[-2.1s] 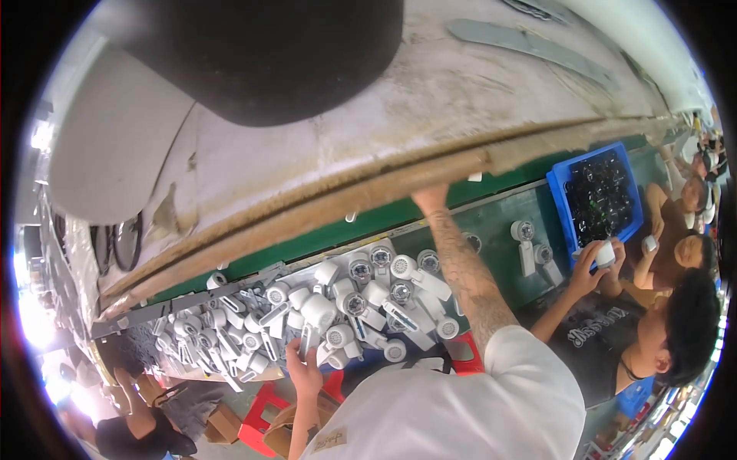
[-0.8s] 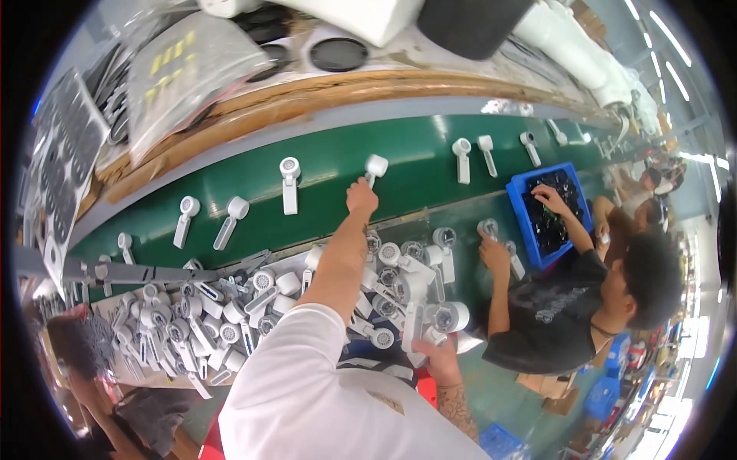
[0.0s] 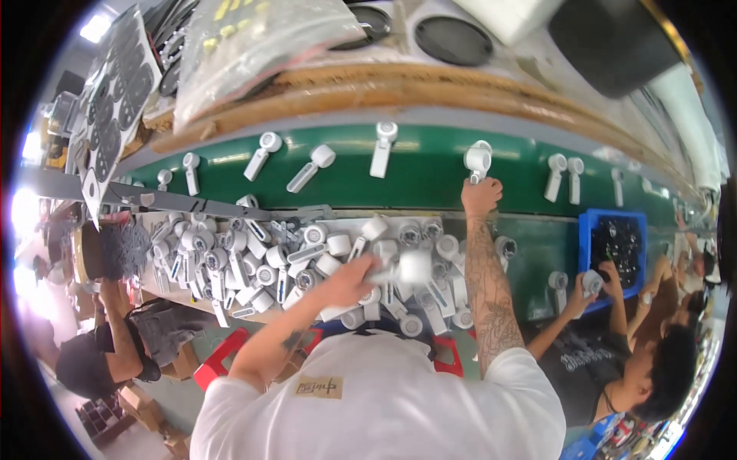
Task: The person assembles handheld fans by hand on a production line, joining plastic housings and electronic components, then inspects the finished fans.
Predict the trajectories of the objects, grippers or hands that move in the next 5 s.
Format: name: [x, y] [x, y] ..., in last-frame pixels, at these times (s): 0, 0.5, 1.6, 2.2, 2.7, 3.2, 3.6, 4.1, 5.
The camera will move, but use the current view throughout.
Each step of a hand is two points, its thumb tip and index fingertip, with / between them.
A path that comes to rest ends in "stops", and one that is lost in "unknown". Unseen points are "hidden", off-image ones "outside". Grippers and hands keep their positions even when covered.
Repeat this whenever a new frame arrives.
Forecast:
white handheld fan: hidden hidden [407, 285] [379, 314] [378, 336] [383, 328] [382, 352] [376, 337] [443, 161]
white handheld fan: [401, 269] [278, 276] hidden hidden hidden hidden hidden hidden hidden
white handheld fan: [478, 161] [507, 176] stops
white handheld fan: [311, 168] [311, 168] [351, 161] [320, 221] stops
white handheld fan: [383, 147] [386, 147] [438, 186] stops
left hand: [369, 288]/[374, 268] [270, 301]/[262, 289] [343, 177]/[334, 166] [335, 318]/[358, 343] [345, 352]/[356, 349] [350, 333]/[351, 334] [350, 352]/[353, 329] [344, 331]/[355, 327] [350, 163]/[403, 140]
right hand: [472, 180]/[486, 182] [390, 160]/[407, 155] [394, 281]/[384, 287] [395, 325]/[365, 299] [368, 337]/[353, 331] [357, 322]/[351, 321] [360, 358]/[350, 335] [344, 325]/[347, 322] [418, 132]/[417, 111]

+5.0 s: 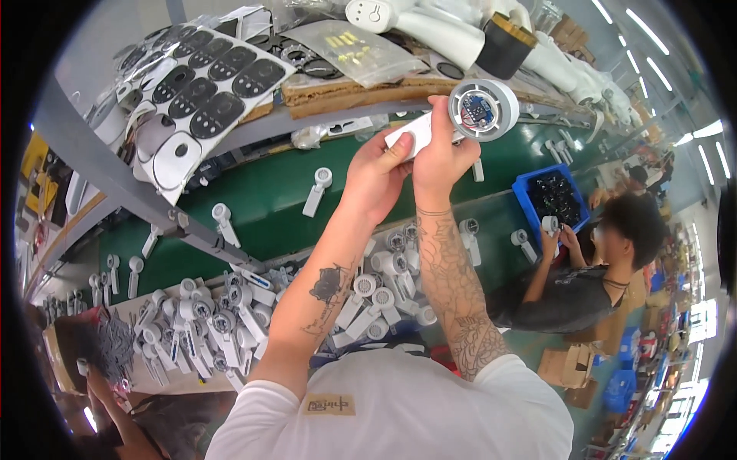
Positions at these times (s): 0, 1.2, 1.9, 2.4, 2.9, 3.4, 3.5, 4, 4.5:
white handheld fan: [451, 121] [405, 77] [418, 218] hidden hidden hidden [301, 244] [311, 223] [290, 203]
white handheld fan: [352, 215] [352, 215] [352, 215] hidden hidden hidden hidden [430, 165] [421, 251]
left hand: [407, 133]/[416, 128] [395, 133]/[402, 124] [404, 257]/[403, 259] [305, 220]/[297, 208] [256, 256]/[246, 250] [272, 230]/[279, 222] [286, 223]/[296, 219] [299, 225]/[314, 227] [304, 214]/[278, 210]
right hand: [446, 106]/[437, 102] [432, 118]/[437, 111] [415, 224]/[401, 226] [406, 197]/[405, 195] [386, 219]/[390, 213] [410, 200]/[418, 187] [423, 200]/[428, 187] [430, 182]/[427, 182] [433, 283]/[418, 270]

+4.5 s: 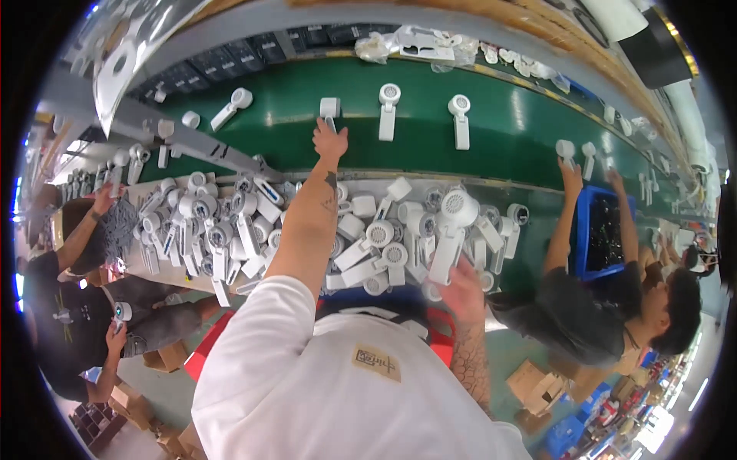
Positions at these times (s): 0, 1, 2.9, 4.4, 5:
white handheld fan: [330, 115] [443, 117] stops
white handheld fan: hidden [258, 322] [263, 284] [298, 257] [382, 227]
left hand: [345, 131]/[317, 119] [244, 322]/[260, 312] [267, 285]/[266, 275] [281, 254]/[305, 261] [394, 273]/[373, 230]
right hand: [453, 269]/[444, 245] [304, 288]/[303, 284] [292, 288]/[286, 272] [324, 287]/[324, 285] [385, 255]/[392, 248]

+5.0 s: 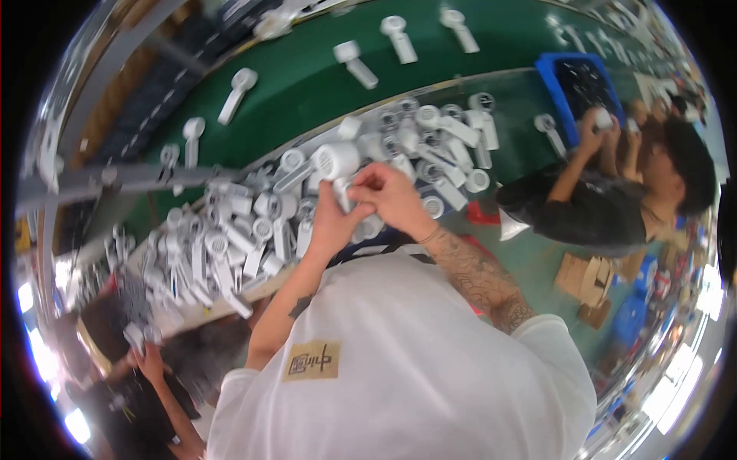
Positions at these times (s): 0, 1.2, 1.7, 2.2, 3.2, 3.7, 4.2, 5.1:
white handheld fan: [355, 63] [355, 63] [355, 63] [355, 63] [383, 55] [383, 45] stops
white handheld fan: [339, 172] [449, 168] [450, 158] [510, 135] [498, 122] [482, 119] [397, 87] [335, 73]
white handheld fan: hidden hidden [236, 117] [236, 117] [236, 117] [236, 117] [236, 117] [266, 101]
white handheld fan: [236, 94] [236, 94] [236, 94] [236, 94] [236, 94] [293, 95] [292, 69] [292, 69]
left hand: [371, 208]/[335, 180] [395, 191]/[392, 191] [407, 191]/[407, 192] [354, 181]/[352, 181] [375, 77]/[377, 75] [285, 80]/[285, 76] [280, 101]/[273, 106] [287, 127]/[271, 129]
right hand: [353, 195]/[358, 186] [436, 152]/[425, 157] [431, 145]/[423, 152] [497, 140]/[502, 148] [487, 144]/[481, 141] [474, 144]/[465, 142] [402, 109]/[395, 108] [369, 98]/[373, 89]

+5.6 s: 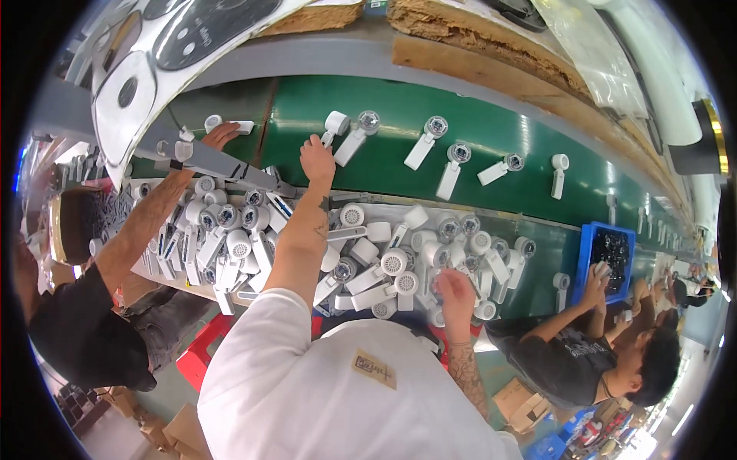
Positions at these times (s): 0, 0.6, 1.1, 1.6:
white handheld fan: [333, 129] [271, 234] [248, 285] [308, 241]
left hand: [330, 147]/[317, 142] [280, 235]/[284, 223] [263, 282]/[270, 270] [329, 263]/[318, 218]
right hand: [441, 278]/[443, 271] [364, 203]/[365, 199] [341, 201]/[337, 200] [339, 250]/[342, 241]

